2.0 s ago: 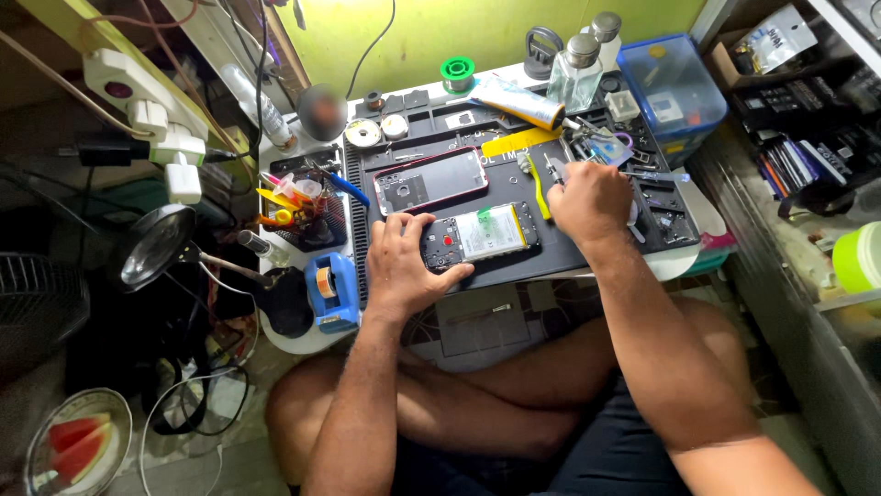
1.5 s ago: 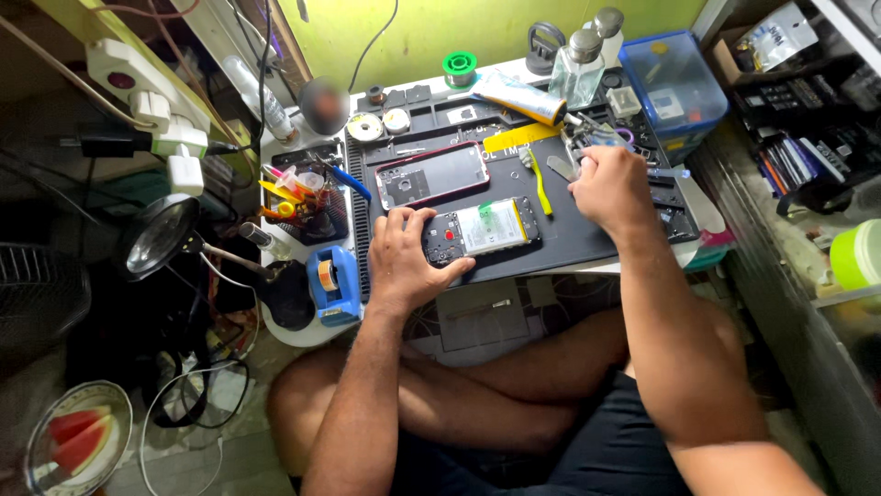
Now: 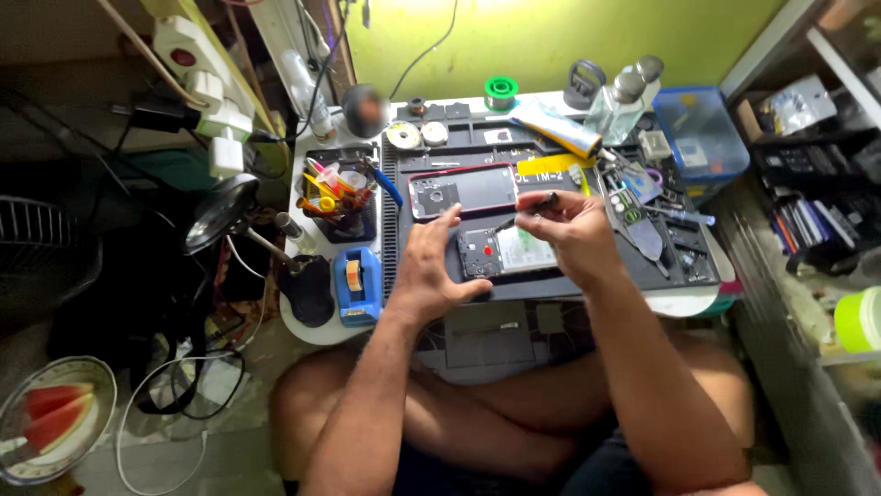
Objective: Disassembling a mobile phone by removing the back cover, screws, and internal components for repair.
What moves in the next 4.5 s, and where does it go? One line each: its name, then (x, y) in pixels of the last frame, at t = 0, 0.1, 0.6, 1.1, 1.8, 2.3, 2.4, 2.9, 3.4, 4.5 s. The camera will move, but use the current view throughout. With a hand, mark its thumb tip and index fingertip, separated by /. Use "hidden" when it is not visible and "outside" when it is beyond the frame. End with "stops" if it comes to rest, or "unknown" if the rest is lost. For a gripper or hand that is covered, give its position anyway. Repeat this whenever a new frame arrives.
black and silver precision screwdriver: (541, 207) (531, 206) (506, 202) (502, 206) (502, 207) (494, 210) (490, 213) (493, 212) (494, 213) (537, 199)
left hand: (490, 292)/(459, 206) (494, 290)/(461, 213) (489, 283)/(480, 239) (491, 282)/(480, 238) (493, 284)/(480, 239) (490, 240)/(483, 229) (490, 240)/(485, 233) (491, 235)/(487, 232) (491, 236)/(487, 233) (447, 199)/(460, 192)
right hand: (513, 214)/(518, 199) (518, 202)/(519, 200) (497, 197)/(508, 194) (490, 206)/(498, 198) (493, 217)/(496, 180) (482, 212)/(496, 199) (485, 215)/(486, 198) (488, 210)/(489, 192) (488, 214)/(491, 197) (523, 200)/(539, 184)

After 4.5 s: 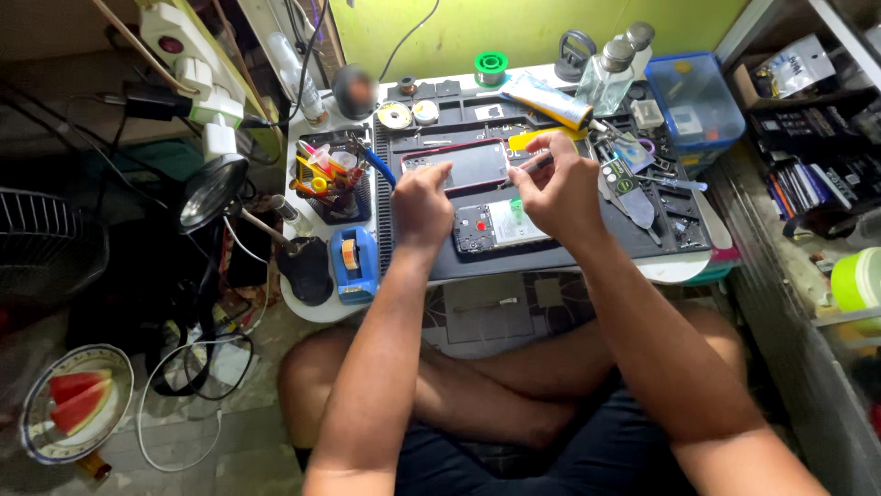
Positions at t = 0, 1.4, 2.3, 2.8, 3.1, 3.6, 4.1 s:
black and silver precision screwdriver: (527, 168) (459, 194) (469, 183) (479, 176) (513, 166) (517, 179) (513, 194)
left hand: (440, 175)/(454, 167) (453, 216)/(453, 206) (462, 211)/(462, 207) (460, 209)/(460, 208) (449, 171)/(455, 167) (461, 217)/(466, 194) (478, 229)/(478, 215)
right hand: (513, 170)/(529, 153) (460, 186)/(452, 176) (456, 187)/(469, 171) (469, 175)/(479, 163) (500, 168)/(514, 154) (504, 183)/(515, 165) (503, 198)/(511, 180)

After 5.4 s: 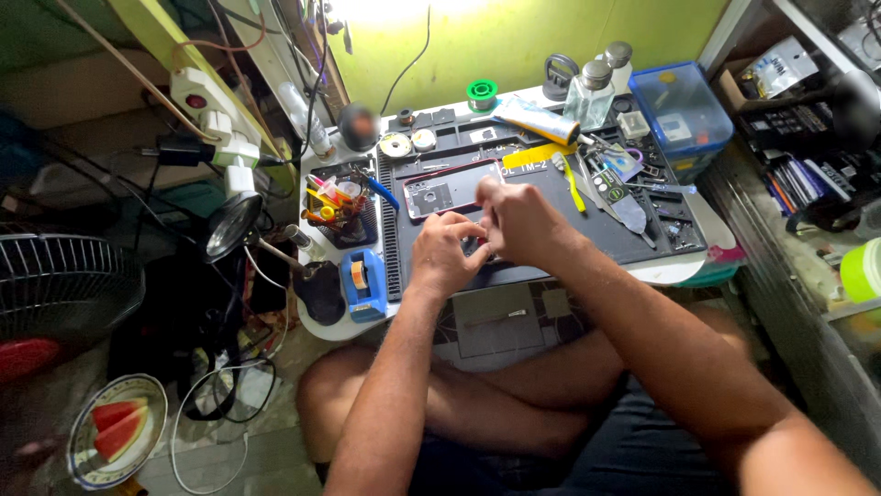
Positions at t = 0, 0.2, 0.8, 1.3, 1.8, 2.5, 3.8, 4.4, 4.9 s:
black and silver precision screwdriver: (492, 211) (490, 212) (504, 202) (500, 212) (492, 218) (520, 190) (452, 231) (451, 228) (459, 226)
left hand: (489, 248)/(485, 238) (489, 247)/(485, 240) (489, 241)/(485, 240) (482, 239)/(479, 238) (473, 240)/(481, 237) (457, 190)/(467, 185) (451, 236)/(454, 228) (449, 237)/(453, 232) (456, 245)/(455, 237)
right hand: (480, 219)/(483, 208) (484, 216)/(489, 202) (495, 201)/(506, 190) (494, 215)/(499, 203) (484, 226)/(484, 208) (508, 190)/(522, 180) (446, 238)/(440, 222) (450, 233)/(445, 223) (454, 243)/(443, 219)

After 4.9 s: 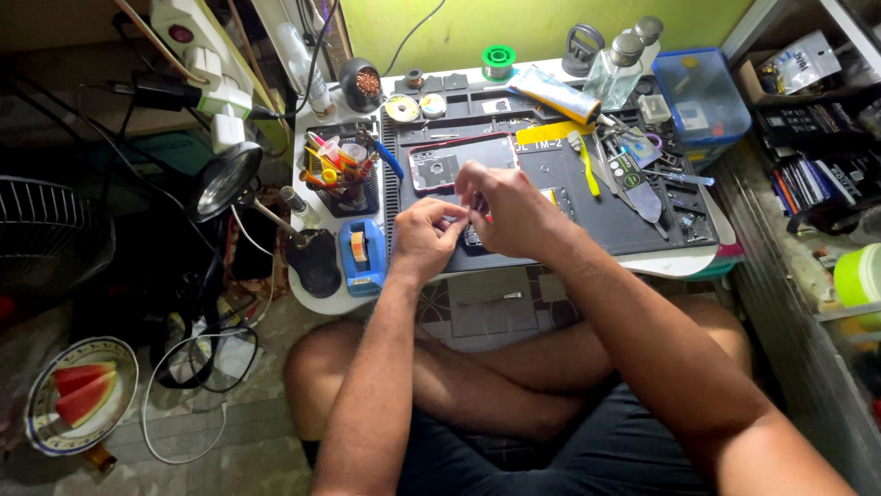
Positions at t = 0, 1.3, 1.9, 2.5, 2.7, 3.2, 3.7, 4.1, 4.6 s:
black and silver precision screwdriver: (476, 201) (527, 205) (515, 210) (519, 206) (517, 205) (527, 192) (520, 196) (492, 208) (471, 216)
left hand: (467, 221)/(467, 213) (468, 166)/(465, 170) (453, 164)/(466, 154) (493, 233)/(493, 222) (495, 235)/(494, 226) (503, 239)/(503, 222) (472, 161)/(477, 155) (453, 192)/(452, 179) (468, 205)/(463, 207)
right hand: (468, 219)/(460, 192) (518, 208)/(526, 188) (508, 215)/(507, 204) (503, 216)/(512, 193) (505, 218)/(510, 193) (513, 198)/(525, 176) (504, 204)/(514, 182) (480, 215)/(483, 190) (465, 231)/(452, 205)

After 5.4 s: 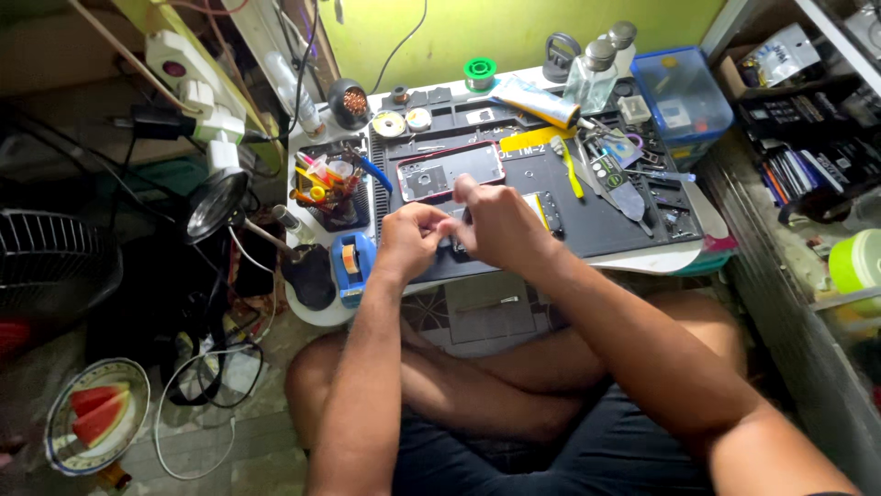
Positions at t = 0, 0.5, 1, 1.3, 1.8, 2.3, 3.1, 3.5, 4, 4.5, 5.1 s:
black and silver precision screwdriver: (464, 215) (467, 215) (472, 217) (470, 215) (480, 200) (550, 166) (515, 189) (506, 196) (525, 190) stops
black plastic motherboard cover: (461, 241) (461, 241) (461, 241) (461, 241) (461, 241) (461, 241) (461, 241) (461, 241) (461, 241) (466, 227) (435, 185)
left hand: (452, 225)/(450, 217) (450, 228)/(453, 223) (447, 232)/(454, 223) (445, 231)/(452, 223) (456, 233)/(461, 224) (451, 173)/(457, 168) (493, 260)/(474, 206) (488, 259)/(475, 205) (480, 261)/(469, 200) (477, 260)/(474, 202) (464, 207)/(433, 149)
right hand: (446, 226)/(460, 202) (456, 227)/(456, 201) (459, 229)/(463, 203) (460, 227)/(462, 202) (468, 201)/(475, 180) (542, 167)/(554, 154) (524, 185)/(520, 181) (514, 206)/(501, 198) (490, 217)/(490, 221) (501, 213)/(492, 217) (507, 208)/(500, 188)

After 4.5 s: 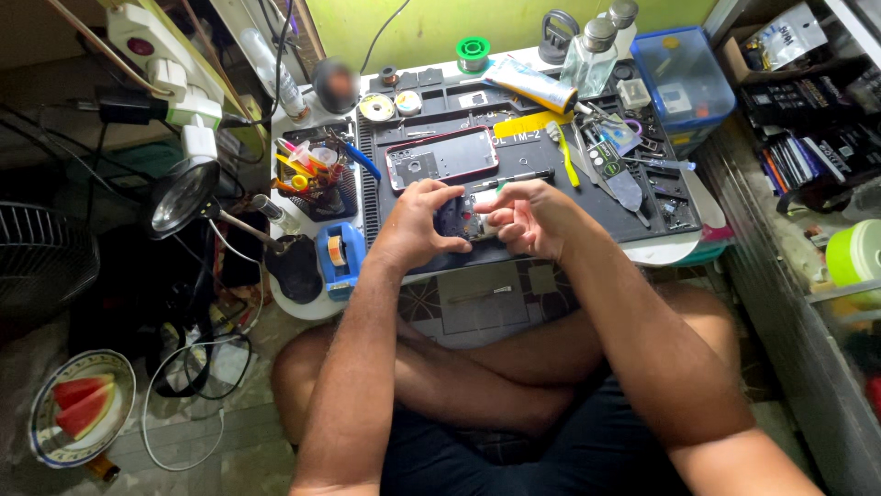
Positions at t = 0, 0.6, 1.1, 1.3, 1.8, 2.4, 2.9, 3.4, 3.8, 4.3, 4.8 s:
opened phone body with silver battery: (490, 216) (490, 216) (490, 216) (494, 213) (494, 213) (499, 213) (499, 213) (495, 217) (481, 186) (479, 228) (465, 237)
black and silver precision screwdriver: (516, 179) (516, 179) hidden hidden hidden hidden (548, 174) (544, 168) (541, 163) (535, 156) (535, 156)
black plastic motherboard cover: (456, 218) (423, 173) (408, 163) stops
left hand: (466, 252)/(463, 191) (453, 197)/(420, 135) (413, 181)/(418, 146) (413, 190)/(415, 139) (428, 179)/(423, 151) (433, 179)/(434, 165) (435, 177)/(431, 168) (423, 178)/(423, 170) (432, 179)/(424, 152) (485, 217)/(476, 187) (456, 218)/(448, 186)
right hand: (491, 204)/(482, 208) (497, 198)/(490, 177) (510, 213)/(508, 176) (509, 244)/(501, 184) (504, 211)/(501, 190) (564, 174)/(574, 174) (558, 184)/(570, 179) (503, 248)/(492, 178) (468, 223)/(497, 173) (485, 231)/(487, 196) (503, 164)/(492, 173)

